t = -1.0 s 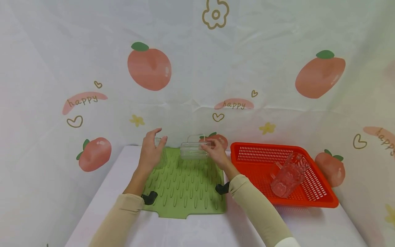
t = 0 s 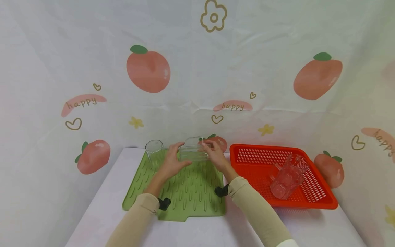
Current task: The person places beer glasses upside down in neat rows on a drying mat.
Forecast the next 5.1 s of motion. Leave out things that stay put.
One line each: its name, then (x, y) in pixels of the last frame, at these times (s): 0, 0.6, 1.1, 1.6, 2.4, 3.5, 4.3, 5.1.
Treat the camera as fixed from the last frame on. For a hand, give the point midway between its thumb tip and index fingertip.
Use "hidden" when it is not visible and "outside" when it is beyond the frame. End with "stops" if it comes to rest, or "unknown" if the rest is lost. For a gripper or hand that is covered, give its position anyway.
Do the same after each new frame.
left hand: (186, 152) (185, 154) (185, 155) (185, 155) (188, 156) (169, 137) (140, 151) (140, 165)
right hand: (201, 144) (201, 144) (201, 148) (196, 155) (194, 161) (193, 157) (189, 157) (188, 157)

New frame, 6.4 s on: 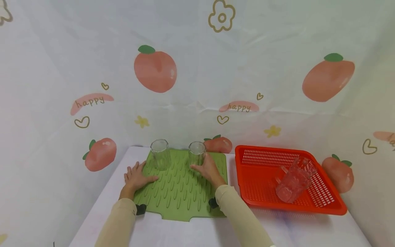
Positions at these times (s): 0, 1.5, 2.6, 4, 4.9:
right hand: (194, 160) (200, 154) (222, 148) (260, 148) (290, 159)

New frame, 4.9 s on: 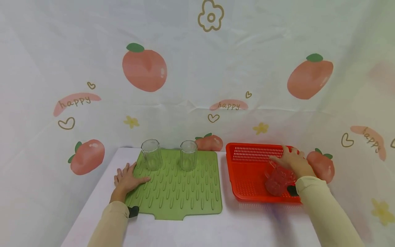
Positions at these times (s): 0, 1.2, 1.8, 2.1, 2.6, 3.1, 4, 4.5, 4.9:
clear glass beer mug: (284, 167) (287, 164) (281, 155) (280, 153) (275, 149) (265, 147) (243, 147) (231, 151) (223, 156)
right hand: (278, 154) (284, 158) (280, 144) (278, 141) (274, 135) (266, 138) (248, 141) (237, 147) (229, 153)

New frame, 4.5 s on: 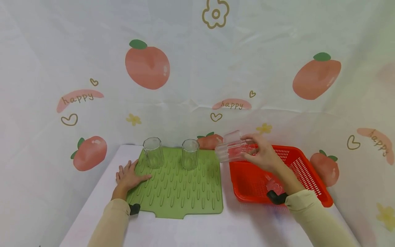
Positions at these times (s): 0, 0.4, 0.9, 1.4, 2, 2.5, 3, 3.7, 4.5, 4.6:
clear glass beer mug: (234, 151) (225, 156) (210, 159) (200, 164) (185, 174) (176, 178) (169, 179) (164, 181) (158, 181) (157, 181)
right hand: (240, 147) (231, 153) (220, 158) (209, 164) (193, 174) (184, 177) (177, 178) (172, 179) (166, 179) (166, 179)

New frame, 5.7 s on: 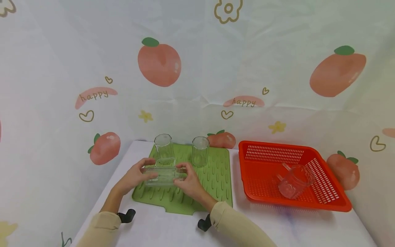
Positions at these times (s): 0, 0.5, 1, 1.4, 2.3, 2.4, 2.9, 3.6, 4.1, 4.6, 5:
left hand: (153, 168) (152, 171) (152, 172) (156, 172) (148, 159) (147, 159) (144, 164) (144, 168) stops
right hand: (173, 175) (171, 175) (166, 181) (163, 184) (163, 181) (163, 180) (165, 179) (159, 176) (154, 175) stops

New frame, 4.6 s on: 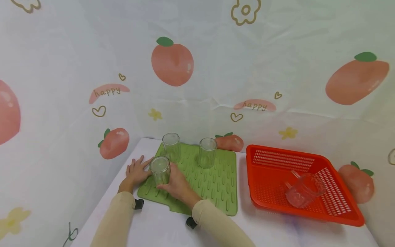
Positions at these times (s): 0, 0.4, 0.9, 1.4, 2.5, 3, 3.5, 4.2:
right hand: (160, 175) (160, 175) (160, 175) (162, 174) (169, 174) (180, 169) (194, 165) (219, 157)

